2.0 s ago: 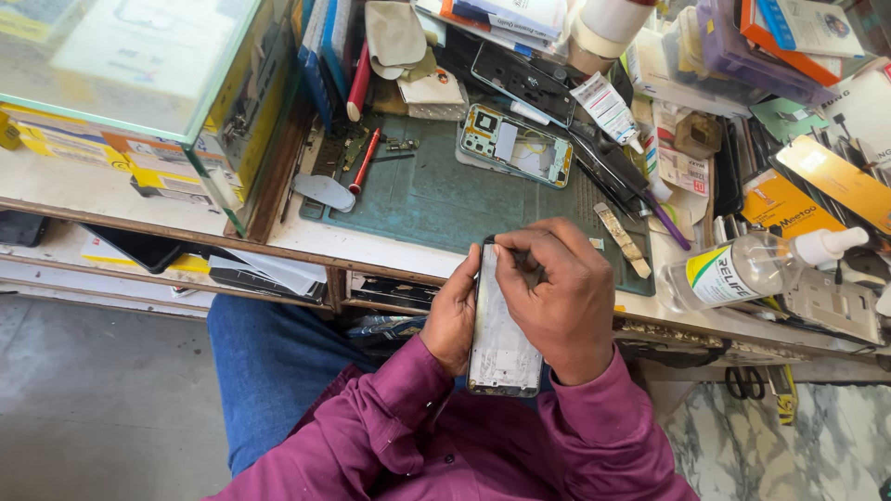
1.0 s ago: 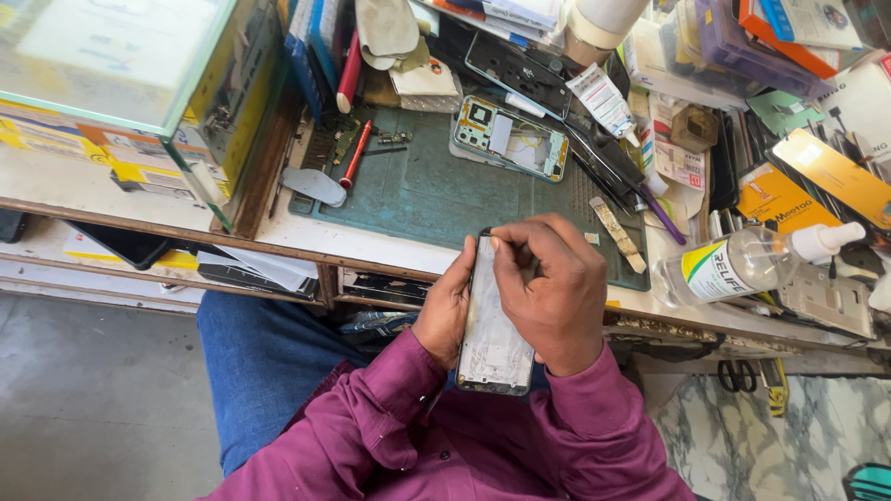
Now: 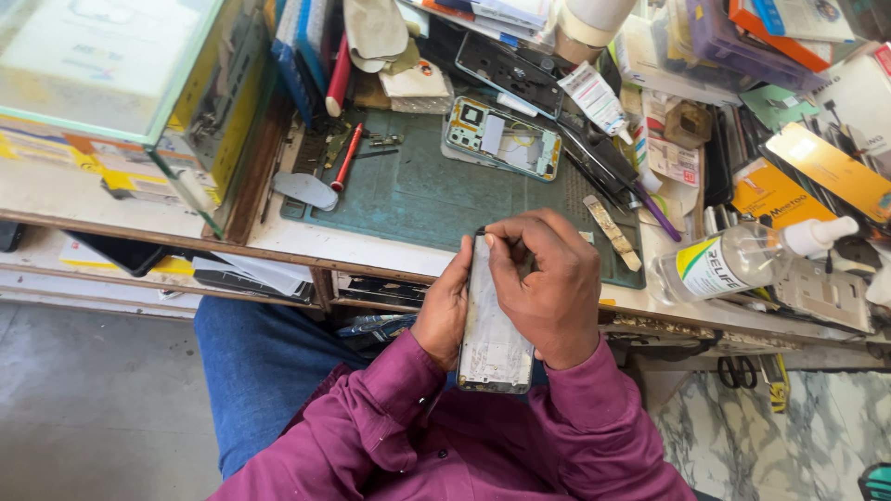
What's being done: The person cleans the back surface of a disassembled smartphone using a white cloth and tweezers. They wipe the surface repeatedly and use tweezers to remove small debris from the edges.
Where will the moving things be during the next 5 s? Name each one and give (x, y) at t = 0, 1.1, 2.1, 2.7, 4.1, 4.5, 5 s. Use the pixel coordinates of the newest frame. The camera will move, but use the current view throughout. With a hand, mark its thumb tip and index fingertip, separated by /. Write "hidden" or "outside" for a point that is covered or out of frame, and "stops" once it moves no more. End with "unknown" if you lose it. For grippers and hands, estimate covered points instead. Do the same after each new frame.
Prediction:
smartphone frame with grey metal plate: (494, 317) (493, 317) (485, 277) (474, 275) (480, 276) (480, 281) (471, 282)
left hand: (463, 242)/(518, 248) (416, 225)/(537, 221) (416, 231)/(514, 220) (420, 237)/(493, 220) (420, 251)/(489, 235) (431, 260)/(490, 242) (439, 276)/(467, 264)
right hand: (495, 238)/(497, 230) (551, 244)/(562, 232) (477, 247)/(485, 236) (454, 237)/(461, 230) (500, 226)/(506, 223) (489, 221)/(497, 225) (484, 213)/(494, 224)

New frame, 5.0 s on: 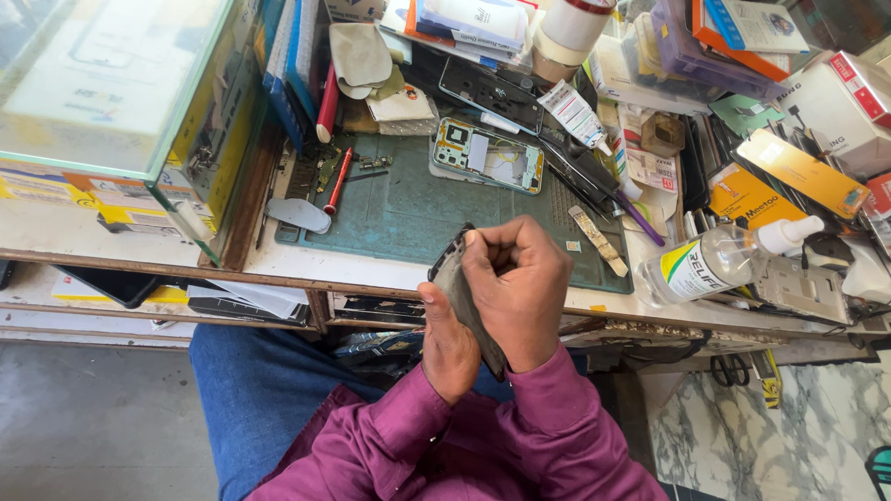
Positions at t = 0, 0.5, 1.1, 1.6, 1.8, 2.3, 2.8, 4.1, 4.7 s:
smartphone frame with grey metal plate: (465, 298) (459, 295) (482, 293) (542, 331) (530, 327) (513, 368) (497, 349) (495, 310) (495, 291)
left hand: (432, 295)/(460, 280) (431, 290)/(457, 269) (395, 256)/(508, 222) (466, 293)/(528, 254) (478, 270)/(492, 274) (454, 256)/(527, 313) (482, 301)/(547, 338) (470, 277)/(489, 310) (463, 273)/(495, 296)
right hand: (471, 233)/(481, 244) (465, 235)/(482, 251) (547, 276)/(546, 271) (600, 313)/(608, 304) (578, 307)/(587, 300) (538, 325)/(541, 312) (532, 280)/(542, 281) (432, 336)/(441, 327) (445, 326)/(458, 325)

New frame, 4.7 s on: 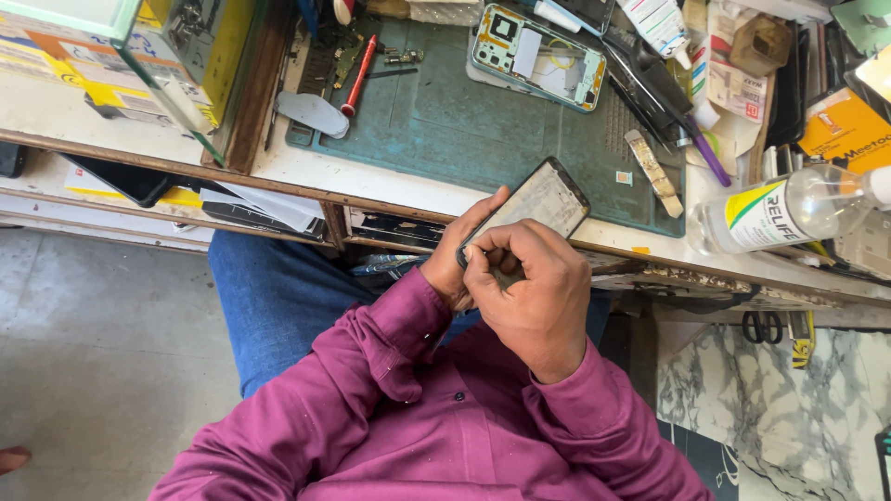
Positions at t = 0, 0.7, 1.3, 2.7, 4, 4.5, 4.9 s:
smartphone frame with grey metal plate: (529, 220) (510, 241) (523, 239) (512, 246) (531, 251) stops
left hand: (495, 196)/(528, 226) (500, 191)/(555, 235) (499, 192)/(565, 226) (497, 198)/(555, 245) (507, 217)/(543, 274) (503, 213)/(536, 270) (513, 219)/(539, 275)
right hand: (473, 250)/(487, 249) (522, 207)/(531, 205) (568, 169)/(571, 172) (533, 205)/(538, 202) (514, 306)/(484, 291) (486, 284)/(485, 269) (500, 294)/(479, 276)

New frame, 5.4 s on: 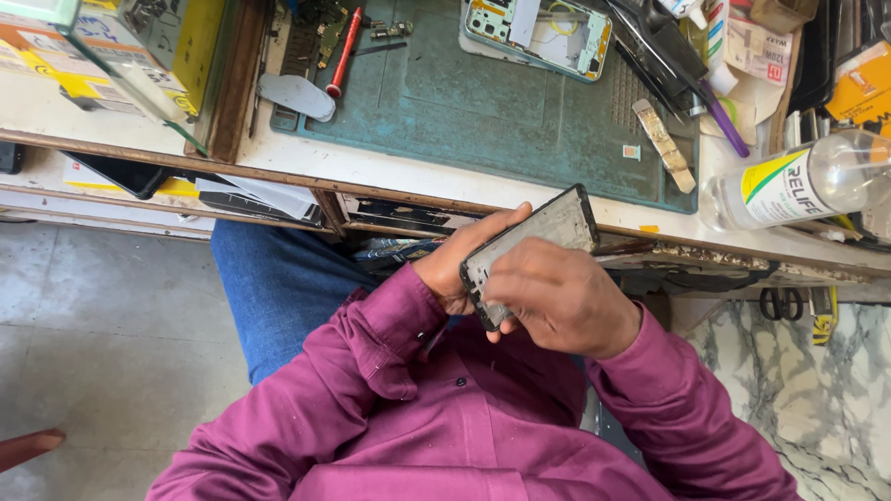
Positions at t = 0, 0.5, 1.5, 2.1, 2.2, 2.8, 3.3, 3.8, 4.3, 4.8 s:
smartphone frame with grey metal plate: (532, 246) (536, 251) (522, 254) (450, 147) (451, 132) (456, 122) (449, 130) (435, 135) (433, 133) (470, 152)
black cleaning brush: hidden hidden hidden hidden hidden hidden (698, 50) (698, 50) (672, 37) (614, 88)
left hand: (517, 208)/(548, 279) (512, 211)/(534, 293) (506, 199)/(544, 270) (407, 119)/(494, 160) (407, 109)/(488, 141) (442, 119)/(417, 20) (396, 100)/(490, 103) (377, 98)/(476, 91) (368, 87)/(471, 75) (460, 180)/(512, 109)
right hand: (500, 300)/(491, 292) (482, 283)/(481, 267) (507, 258)/(516, 249) (581, 143)/(582, 128) (587, 136)/(585, 114) (485, 240)/(486, 235) (517, 280)/(517, 281) (712, 68)/(719, 54) (651, 31)/(663, 16) (600, 121)/(601, 82)

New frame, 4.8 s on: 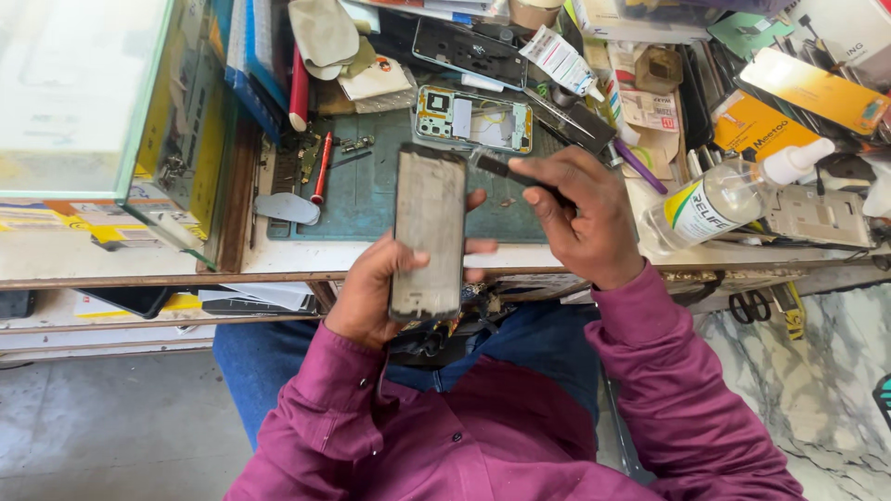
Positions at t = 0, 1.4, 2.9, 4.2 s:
smartphone frame with grey metal plate: (427, 232) (416, 234) (458, 244) (489, 306)
black cleaning brush: (521, 177) (480, 275) (500, 335) (530, 252)
left hand: (422, 257)/(456, 192) (412, 267)/(440, 173) (452, 260)/(483, 196) (402, 251)/(522, 260)
right hand: (526, 192)/(519, 165) (509, 284)/(483, 273) (510, 338)/(504, 331) (525, 256)/(503, 253)

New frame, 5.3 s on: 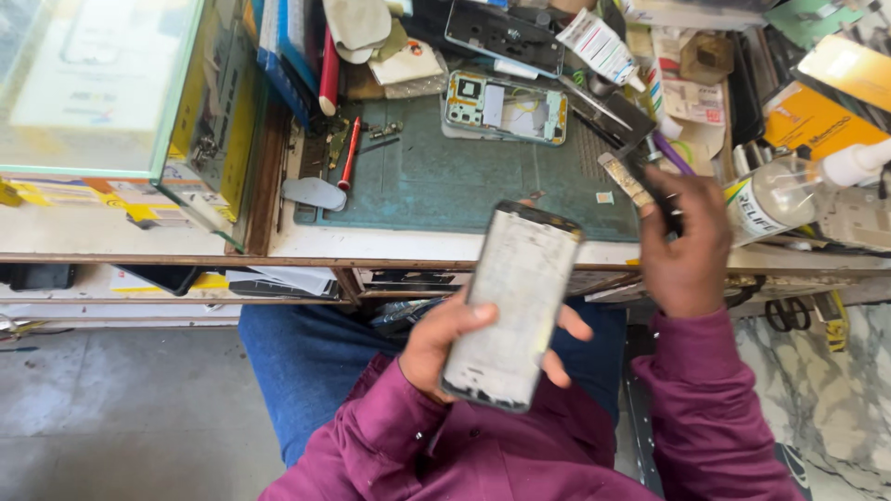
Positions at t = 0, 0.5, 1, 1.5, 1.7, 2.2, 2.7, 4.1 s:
smartphone frame with grey metal plate: (512, 306) (500, 321) (470, 305) (468, 309) (467, 312) (453, 291) (457, 300) (462, 289)
small metal blade: (533, 196) (533, 196) (532, 186) (527, 220) (525, 236) (518, 279) (501, 286) (482, 308)
black cleaning brush: (654, 188) (650, 111) (654, 145) stops
left hand: (484, 302)/(552, 263) (489, 313)/(537, 258) (418, 270)/(488, 239) (425, 268)/(493, 245) (417, 264)/(496, 244) (383, 252)/(467, 215) (349, 259)/(474, 219) (387, 245)/(481, 222)
right hand: (650, 206)/(654, 177) (650, 126)/(640, 96) (539, 201)/(537, 186) (544, 194)/(549, 185) (545, 208)/(547, 192) (549, 291)/(548, 279) (545, 296)/(544, 280) (537, 309)/(539, 277)

